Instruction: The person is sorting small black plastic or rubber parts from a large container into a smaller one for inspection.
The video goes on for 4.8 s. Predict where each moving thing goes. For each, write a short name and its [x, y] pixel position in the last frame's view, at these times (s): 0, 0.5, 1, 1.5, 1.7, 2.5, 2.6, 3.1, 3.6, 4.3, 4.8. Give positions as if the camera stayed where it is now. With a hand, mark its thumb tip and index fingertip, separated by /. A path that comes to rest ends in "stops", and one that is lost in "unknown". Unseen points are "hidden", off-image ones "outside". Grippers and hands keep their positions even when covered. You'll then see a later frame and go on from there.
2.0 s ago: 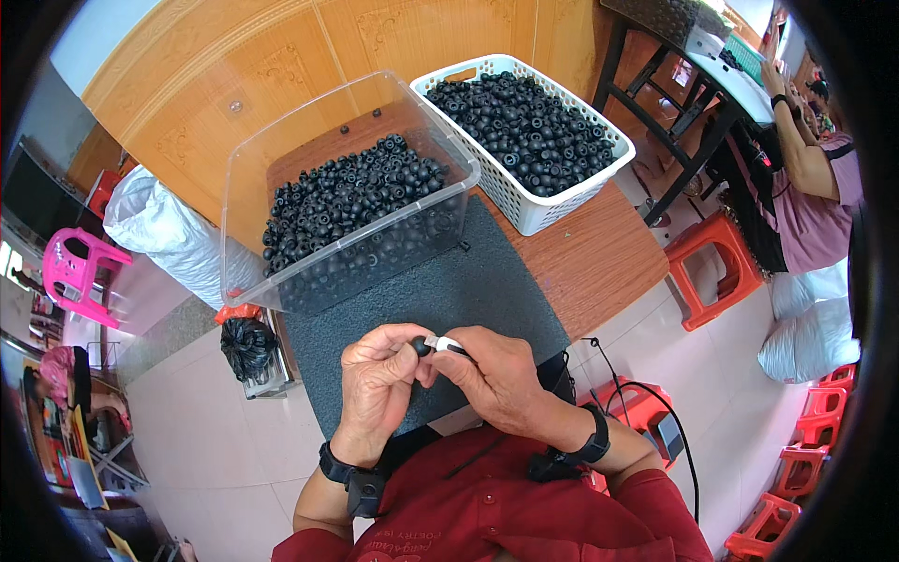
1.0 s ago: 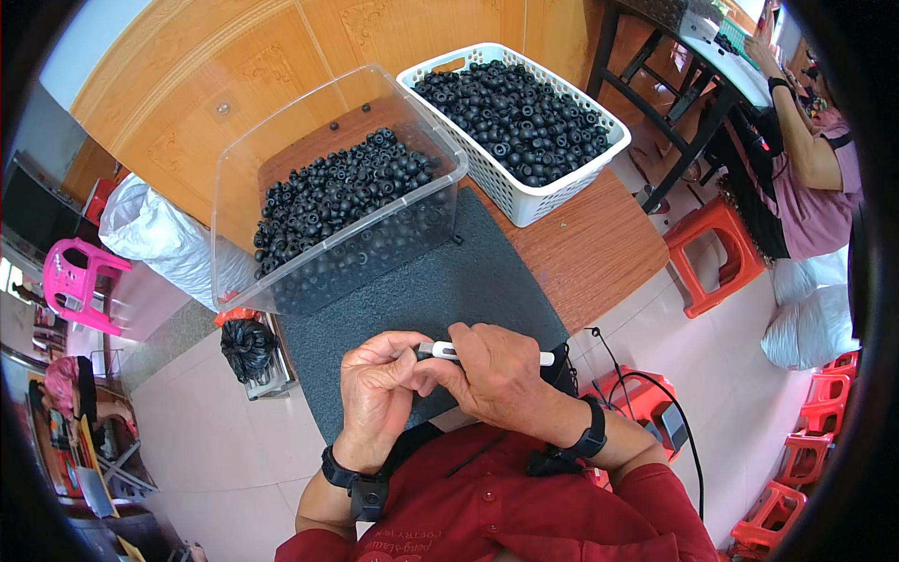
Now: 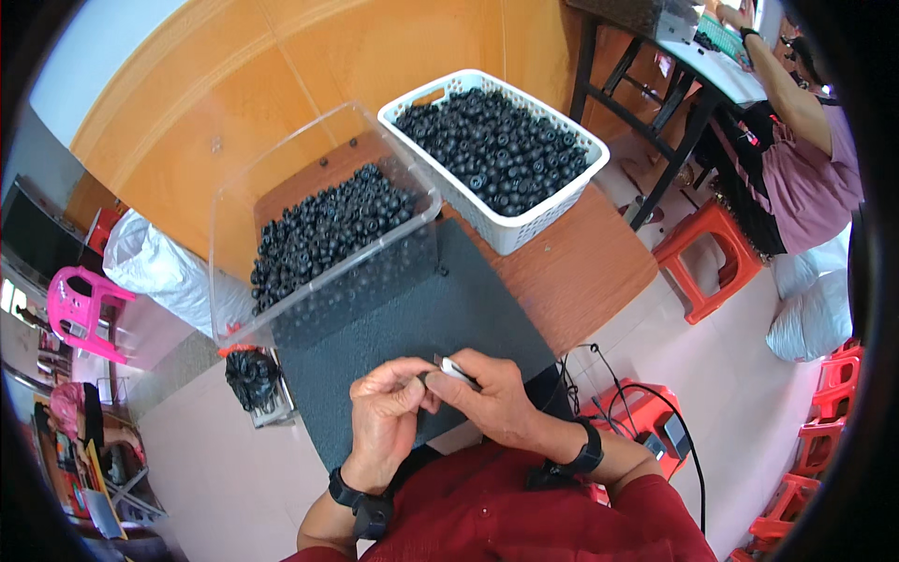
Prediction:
white utility knife: [454, 370] [487, 360] [491, 356] [493, 360] [491, 360] [492, 360] [490, 359] [488, 360] [491, 355] [454, 380] [450, 380]
small black round part: [423, 378] [421, 184] hidden hidden hidden hidden hidden hidden hidden hidden hidden
small black round part: hidden hidden hidden hidden hidden [340, 264] [335, 265] [351, 307] [375, 365] [405, 385] [414, 390]
left hand: [419, 382]/[429, 368] [415, 175]/[413, 180] [377, 203]/[379, 202] [362, 280]/[372, 278] [366, 275]/[373, 278] [345, 268]/[357, 265] [337, 273]/[352, 261] [333, 254]/[339, 261] [368, 379]/[384, 355] [403, 395]/[413, 372] [416, 398]/[420, 372]
right hand: [436, 381]/[443, 385] [473, 372]/[481, 383] [476, 367]/[482, 377] [475, 371]/[480, 377] [475, 371]/[480, 377] [474, 373]/[479, 377] [474, 372]/[479, 378] [473, 372]/[481, 379] [475, 369]/[484, 379] [438, 400]/[446, 387] [431, 396]/[437, 397]

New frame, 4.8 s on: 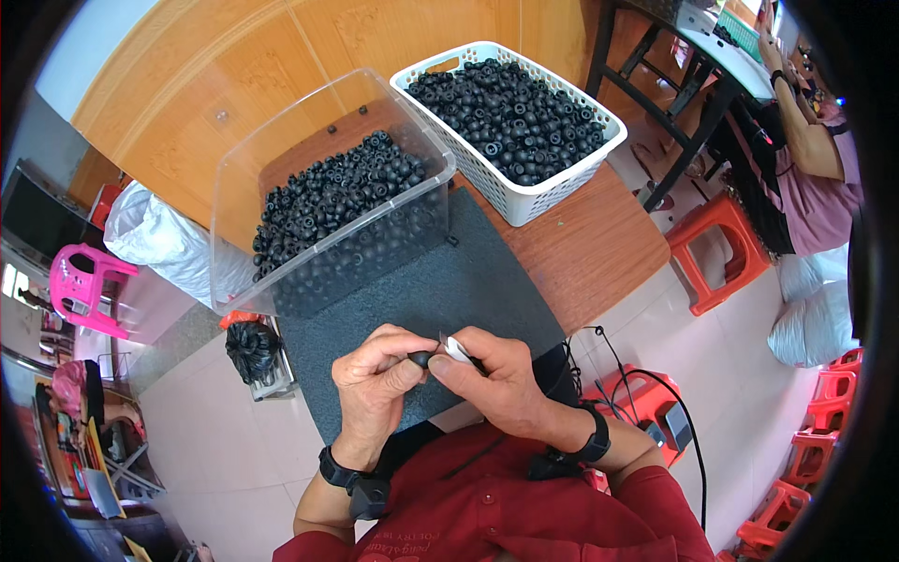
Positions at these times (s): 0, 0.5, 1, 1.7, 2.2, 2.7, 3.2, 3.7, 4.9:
white utility knife: [458, 350] [453, 347] [456, 349] [447, 353] [449, 350] [449, 353] [454, 365] [473, 340] [494, 330]
small black round part: [420, 360] [418, 361] [418, 352] [421, 351] [423, 352] [423, 354] [432, 352] [434, 349] [427, 103]
left hand: [422, 368]/[426, 341] [420, 369]/[427, 342] [413, 360]/[423, 339] [410, 353]/[427, 341] [409, 352]/[424, 340] [414, 352]/[428, 343] [420, 350]/[434, 340] [429, 359]/[439, 337] [416, 97]/[418, 103]
right hand: [437, 366]/[443, 368] [432, 363]/[439, 369] [435, 363]/[439, 365] [427, 374]/[458, 358] [427, 372]/[464, 362] [431, 366]/[468, 358] [436, 378]/[463, 365] [446, 354]/[461, 360] [478, 341]/[487, 351]

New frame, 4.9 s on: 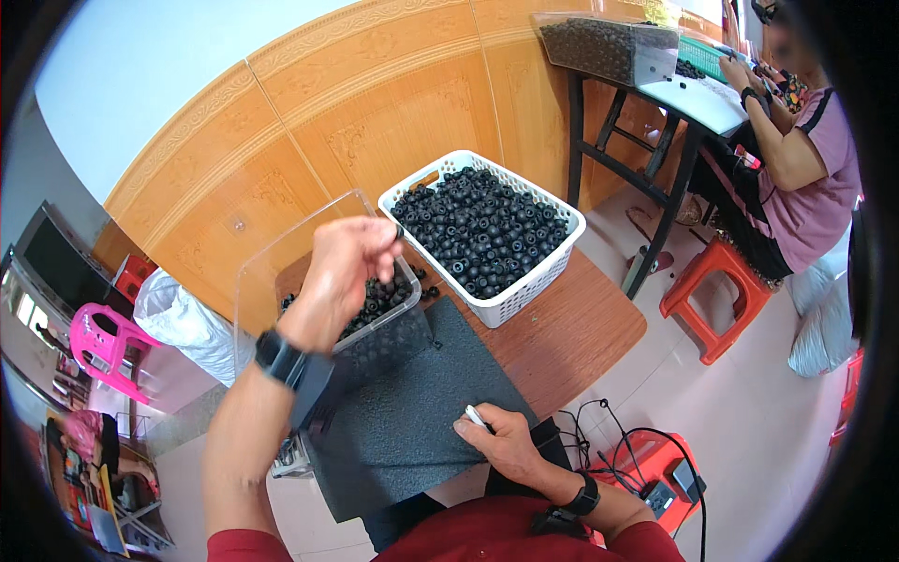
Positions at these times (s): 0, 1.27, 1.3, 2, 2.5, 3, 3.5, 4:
white utility knife: [475, 416] [477, 418] [477, 418] [465, 418] [457, 420] [437, 449] [446, 424] [444, 426]
small black round part: hidden hidden hidden [428, 429] [412, 426] [413, 431] [413, 435] [407, 437]
left hand: [388, 228]/[393, 231] [352, 335]/[349, 330] [347, 327]/[345, 323] [426, 439]/[433, 417] [407, 424]/[423, 411] [414, 436]/[427, 425] [409, 440]/[416, 425] [402, 441]/[411, 427]
right hand: [459, 426]/[470, 433] [460, 426]/[468, 430] [461, 427]/[469, 430] [440, 427]/[438, 413] [432, 430]/[435, 413] [431, 448]/[421, 430] [423, 438]/[427, 431] [424, 437]/[431, 438]

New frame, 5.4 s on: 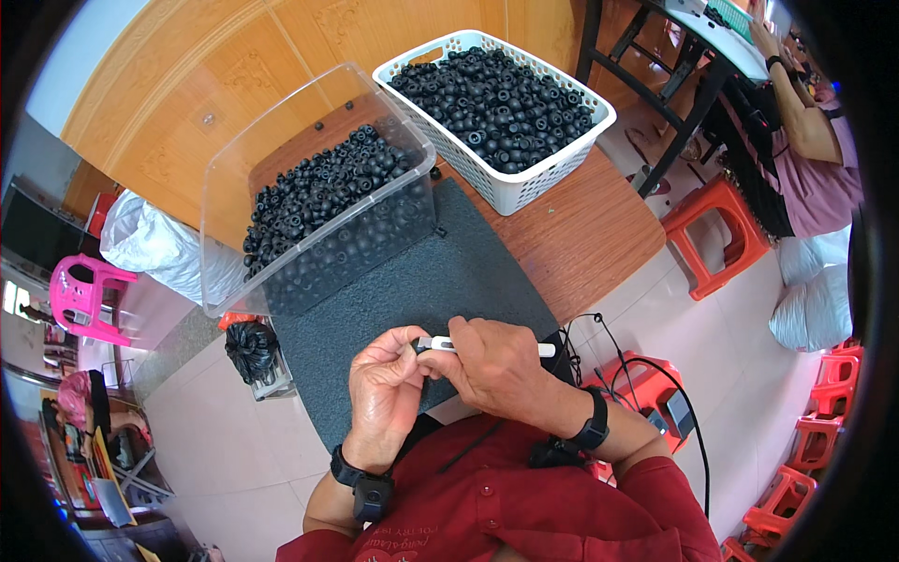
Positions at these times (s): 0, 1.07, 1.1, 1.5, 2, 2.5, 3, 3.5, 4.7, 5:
white utility knife: [445, 343] [470, 335] [470, 335] [480, 333] [499, 315] stops
small black round part: [419, 344] [438, 343] [439, 343] [450, 344] [498, 193] hidden hidden hidden hidden hidden
left hand: [410, 345]/[423, 334] [434, 346]/[442, 330] [434, 345]/[442, 329] [444, 343]/[451, 332] [494, 190]/[492, 181] [358, 162]/[362, 158] [380, 215]/[389, 205] [376, 225]/[379, 217] [382, 217]/[384, 222] [343, 166]/[351, 180]
right hand: [427, 361]/[459, 350] [452, 346]/[461, 351] [453, 347]/[463, 350] [465, 345]/[466, 349] [485, 326]/[493, 341] [489, 322]/[496, 338] [485, 326]/[493, 340] stops

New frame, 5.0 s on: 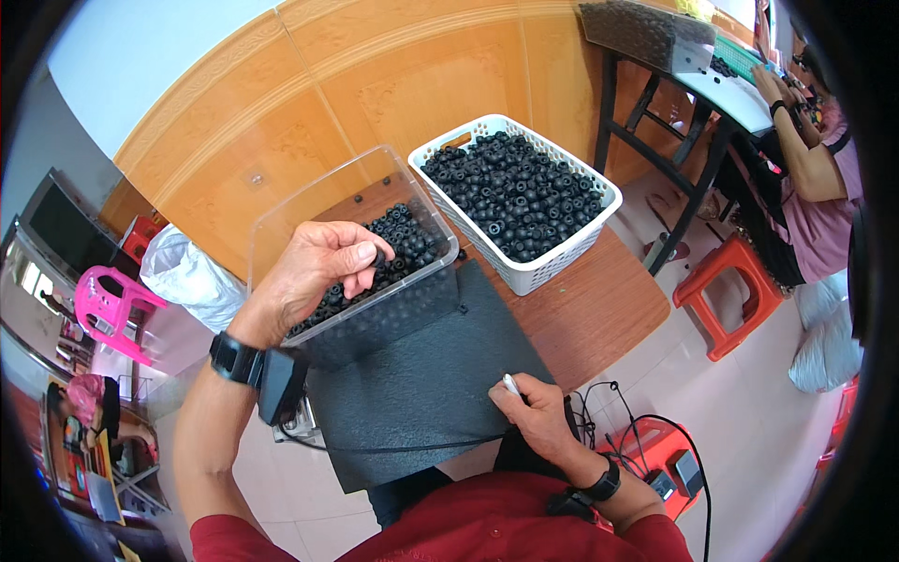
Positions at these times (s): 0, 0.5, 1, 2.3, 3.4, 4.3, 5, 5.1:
white utility knife: [511, 385] [485, 386] [460, 397] [457, 400] [502, 382] stops
small black round part: [378, 257] [412, 377] [429, 397] [433, 402] [464, 382] hidden hidden hidden
left hand: [382, 253]/[387, 263] [406, 384]/[422, 369] [418, 400]/[435, 386] [424, 399]/[445, 396] [455, 379]/[471, 373] [391, 259]/[397, 253] [432, 284]/[445, 279] [431, 283]/[444, 279]
right hand: [495, 394]/[502, 405] [485, 396]/[477, 393] [447, 409]/[458, 403] [441, 416]/[465, 386] [483, 390]/[487, 401] [497, 389]/[504, 403] stops

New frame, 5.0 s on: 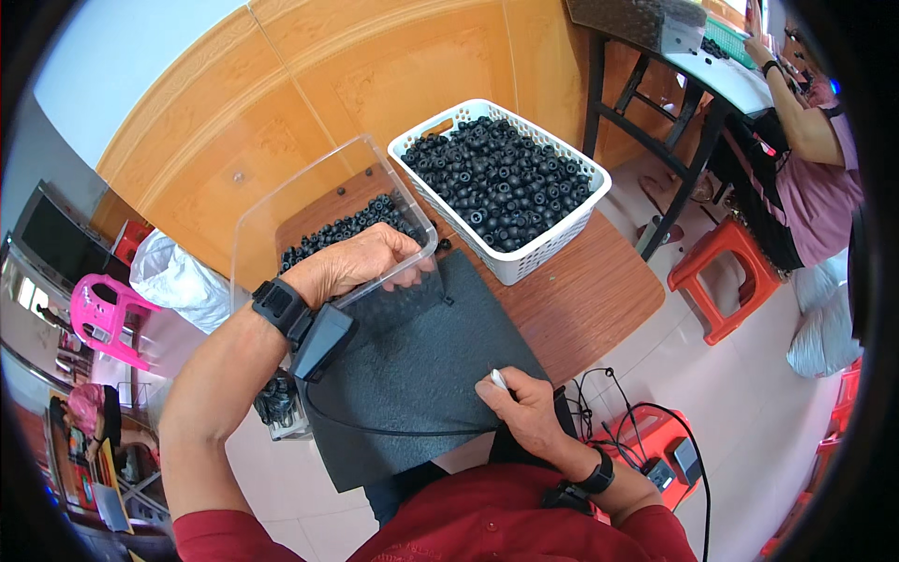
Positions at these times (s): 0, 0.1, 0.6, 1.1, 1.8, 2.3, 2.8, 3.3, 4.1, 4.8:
white utility knife: [499, 379] [498, 379] [500, 379] [502, 380] [455, 386] [444, 388] [421, 405] [425, 403] [429, 416] [448, 393]
small black round part: hidden hidden hidden [373, 266] [402, 380] [405, 402] [395, 405] [402, 405] [411, 405] [416, 402]
left hand: [416, 277]/[430, 271] [415, 276]/[428, 271] [403, 267]/[394, 254] [373, 267]/[374, 256] [397, 389]/[408, 370] [404, 410]/[409, 388] [387, 412]/[400, 392] [393, 409]/[408, 392] [397, 407]/[415, 395] [404, 405]/[421, 389]
right hand: [482, 389]/[489, 397] [482, 390]/[489, 398] [483, 388]/[489, 398] [484, 388]/[491, 397] [435, 398]/[440, 393] [419, 404]/[429, 400] [412, 417]/[420, 405] [418, 416]/[430, 398] [412, 427]/[438, 412] [429, 402]/[436, 406]

